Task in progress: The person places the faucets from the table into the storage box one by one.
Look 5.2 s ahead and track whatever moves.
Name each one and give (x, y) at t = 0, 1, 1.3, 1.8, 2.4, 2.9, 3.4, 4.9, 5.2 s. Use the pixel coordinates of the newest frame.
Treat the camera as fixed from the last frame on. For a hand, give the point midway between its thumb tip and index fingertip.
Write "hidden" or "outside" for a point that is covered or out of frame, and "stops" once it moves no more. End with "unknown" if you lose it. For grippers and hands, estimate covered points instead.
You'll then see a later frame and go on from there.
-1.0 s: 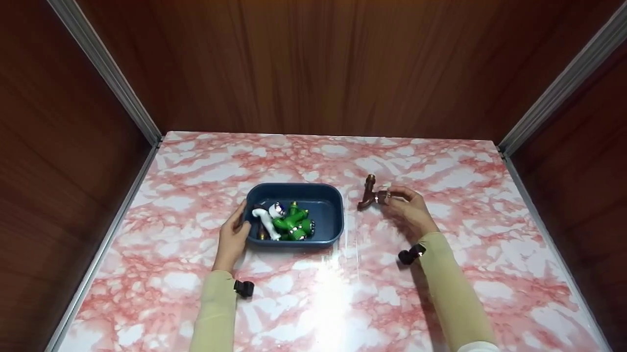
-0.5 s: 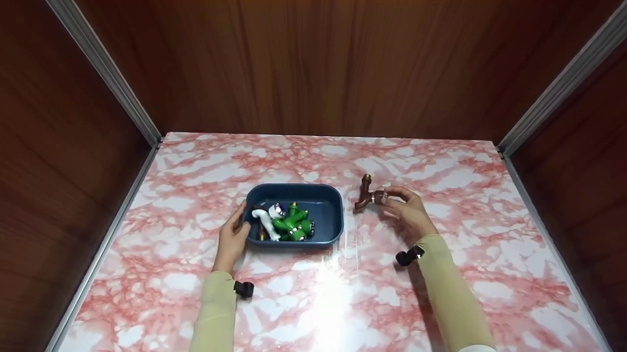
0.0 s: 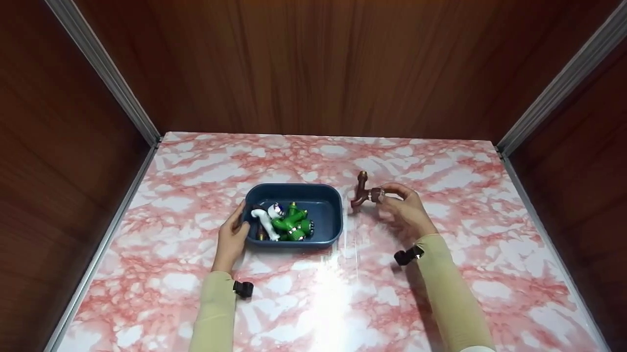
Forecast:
brown faucet: (363, 194) (350, 191) (345, 192) (335, 193) (323, 197) (316, 205) (312, 208) (306, 210) (307, 210)
right hand: (385, 190) (372, 186) (367, 186) (358, 188) (346, 191) (335, 200) (331, 202) (325, 202) (325, 202)

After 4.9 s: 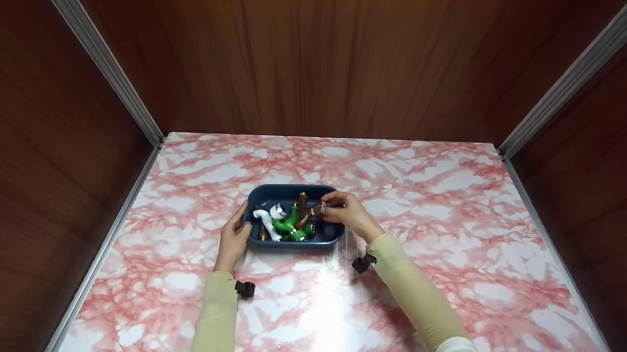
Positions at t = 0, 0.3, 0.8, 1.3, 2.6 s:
right hand: (327, 203) (327, 203) (327, 203) (329, 203) (343, 205)

